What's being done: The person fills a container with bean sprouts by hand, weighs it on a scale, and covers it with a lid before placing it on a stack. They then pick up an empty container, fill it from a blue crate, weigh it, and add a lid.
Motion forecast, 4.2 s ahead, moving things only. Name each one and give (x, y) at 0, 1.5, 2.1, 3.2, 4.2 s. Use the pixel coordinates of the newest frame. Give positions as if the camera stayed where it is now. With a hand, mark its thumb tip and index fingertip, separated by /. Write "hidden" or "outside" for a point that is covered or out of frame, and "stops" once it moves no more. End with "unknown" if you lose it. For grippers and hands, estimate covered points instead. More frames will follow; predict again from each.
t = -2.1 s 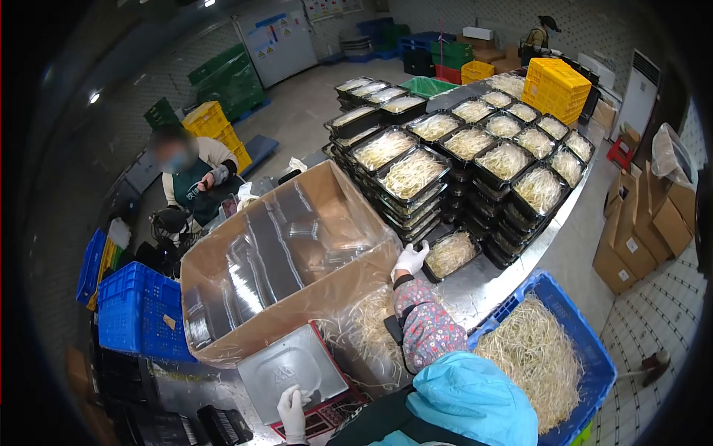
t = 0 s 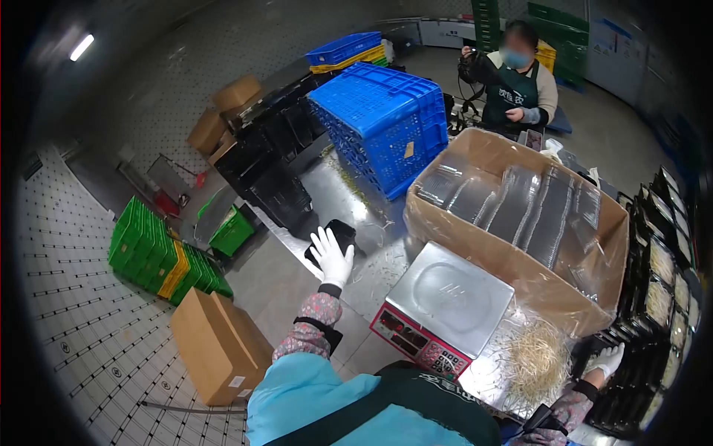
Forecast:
black plastic tray: (331, 242) (551, 351) stops
left hand: (351, 248)/(329, 229) (525, 357)/(544, 349) outside outside outside

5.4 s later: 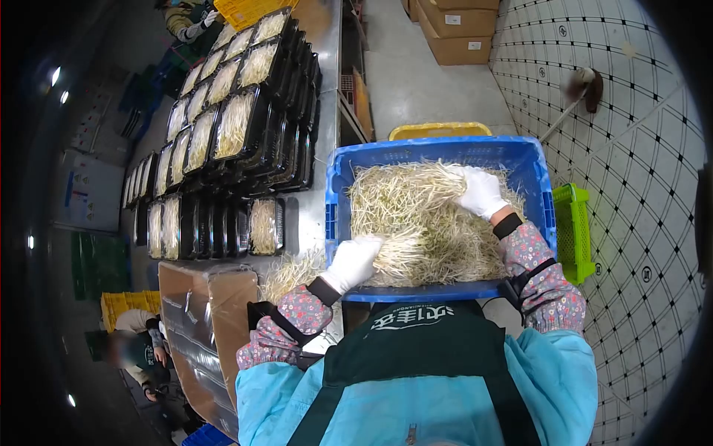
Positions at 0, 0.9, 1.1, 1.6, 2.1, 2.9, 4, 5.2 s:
black plastic tray: (260, 314) (260, 314) (260, 314) (260, 314) (260, 314) (269, 319) (274, 406) (273, 415)
bunch of bean sprouts: (399, 251) (426, 222) (410, 233) (391, 234) (385, 244) (400, 227) (272, 412) (271, 416)
left hand: (374, 264)/(381, 239) (400, 236)/(398, 225) (386, 238)/(391, 229) (358, 250)/(353, 233) (241, 327)/(236, 320) (267, 341)/(271, 339) (274, 421)/(267, 416) (275, 430)/(262, 431)
right hand: (444, 190)/(450, 173) (452, 220)/(448, 210) (469, 185)/(473, 178) (409, 217)/(412, 177) (403, 258)/(389, 207) (411, 239)/(397, 193) (277, 409)/(258, 411) (241, 376)/(241, 372)

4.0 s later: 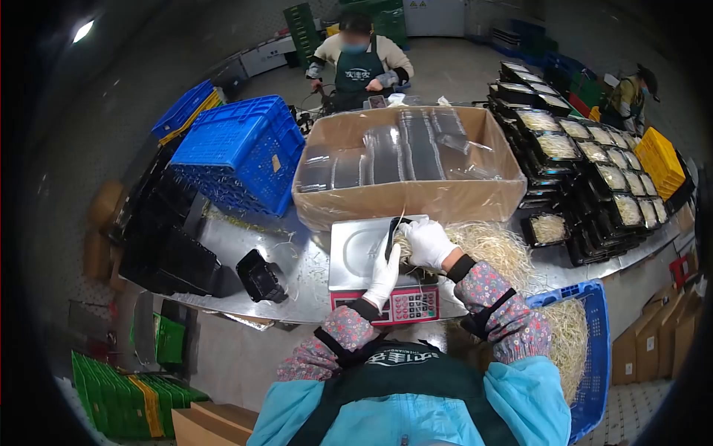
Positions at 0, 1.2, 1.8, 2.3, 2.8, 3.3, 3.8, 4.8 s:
bunch of bean sprouts: (405, 244) (406, 244) (406, 248) (408, 231) (396, 232) (396, 232) (396, 232) (404, 231)
left hand: (397, 247)/(392, 234) (381, 246)/(374, 227) (415, 255)/(409, 232) (411, 236)/(403, 213) (339, 239)/(331, 230) (299, 265)/(295, 260) (348, 267)/(341, 267) (387, 238)/(377, 215)
right hand: (412, 250)/(406, 227) (471, 218)/(471, 217) (425, 259)/(421, 221) (437, 242)/(437, 236) (409, 222)/(404, 216) (410, 243)/(404, 236) (450, 289)/(446, 284) (466, 220)/(466, 212)

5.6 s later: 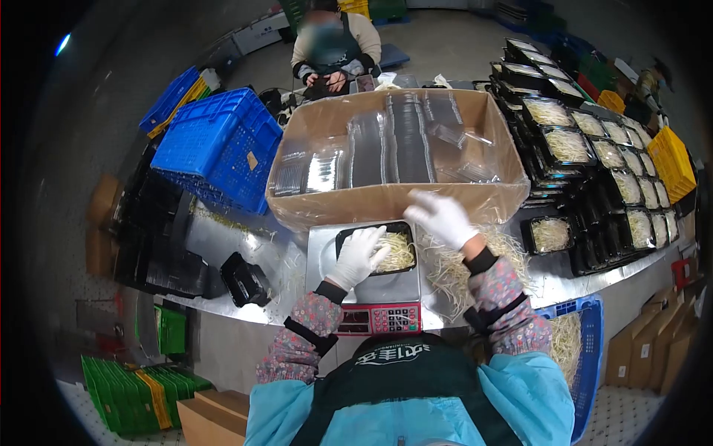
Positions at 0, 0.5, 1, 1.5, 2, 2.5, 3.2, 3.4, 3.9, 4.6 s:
black plastic tray: (377, 249) (374, 251) (374, 251) (374, 251) (374, 251) (374, 251) (372, 253) (375, 250) (378, 251) (426, 263)
clear plastic lid: (477, 173) (465, 175) (304, 270) (298, 281) (293, 276) (283, 279) (363, 255) (369, 250) (373, 252) (432, 264)
bunch of bean sprouts: (383, 250) (374, 251) (374, 251) (374, 251) (374, 251) (374, 251) (373, 253) (375, 250) (378, 250) (425, 264)
left hand: (385, 251)/(380, 229) (300, 240)/(300, 230) (314, 244)/(315, 223) (299, 243)/(301, 229) (296, 240)/(296, 229) (272, 245)/(275, 234) (336, 242)/(337, 234) (341, 237)/(340, 232) (342, 241)/(342, 236) (389, 269)/(390, 258)
right hand: (412, 212)/(418, 193) (486, 164)/(488, 162) (421, 236)/(416, 213) (459, 230)/(465, 217) (414, 251)/(415, 245) (387, 249)/(386, 242) (402, 230)/(400, 218) (397, 224)/(402, 218) (402, 221)/(406, 224) (460, 264)/(463, 248)

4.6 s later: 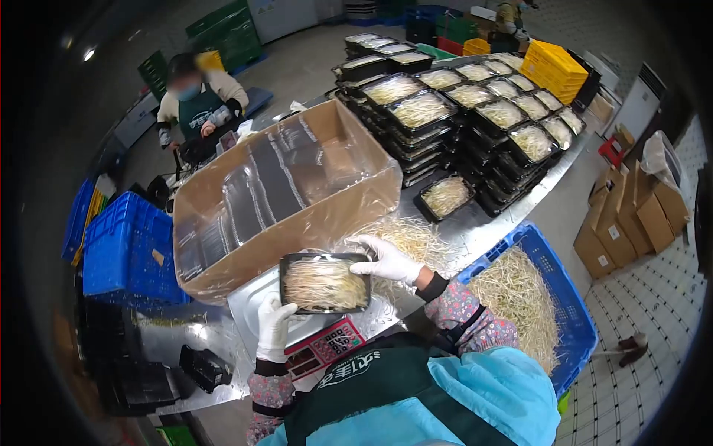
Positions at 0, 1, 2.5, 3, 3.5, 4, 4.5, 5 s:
black plastic tray: (325, 283) (440, 185) (445, 177) stops
black plastic tray: (205, 368) (205, 368) (206, 371) (299, 226) (412, 238) (406, 236) stops
clear plastic lid: (325, 282) (441, 182) (446, 175) stops
bunch of bean sprouts: (325, 284) (440, 183) (446, 176) stops
left hand: (294, 303)/(290, 294) (310, 282)/(310, 273) (216, 366)/(213, 370) (280, 285)/(285, 273) (402, 269)/(413, 243) (519, 349)/(527, 328) (511, 321)/(509, 305) (512, 314)/(508, 304)
right hand: (351, 270)/(349, 254) (450, 198)/(448, 197) (328, 245)/(314, 212) (387, 329)/(384, 312) (530, 397)/(541, 389) (514, 378)/(539, 348) (520, 372)/(533, 350) (550, 376)/(551, 368)

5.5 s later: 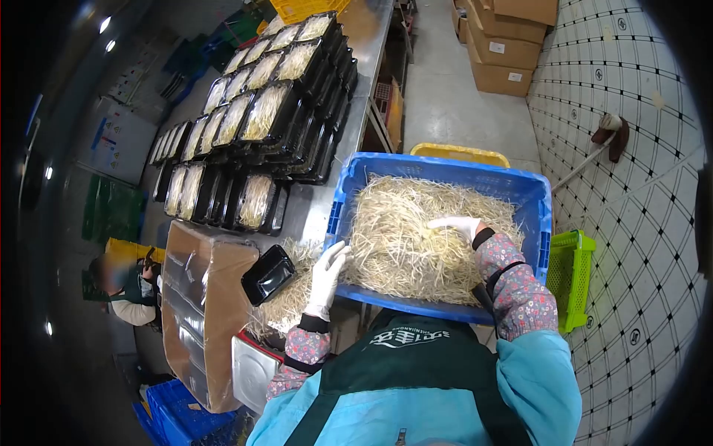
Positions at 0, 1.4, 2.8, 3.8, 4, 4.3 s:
bunch of bean sprouts: (419, 231) (407, 200) (366, 235) (372, 233) (374, 234) (323, 255)
left hand: (344, 257)/(343, 244) (364, 262)/(378, 238) (347, 247)/(341, 224) (251, 292)/(251, 291) (247, 287)/(240, 286) (288, 277)/(258, 268)
right hand: (437, 225)/(435, 224) (423, 210)/(425, 189) (373, 231)/(392, 190) (388, 246)/(384, 210) (390, 247)/(380, 205) (339, 264)/(325, 245)

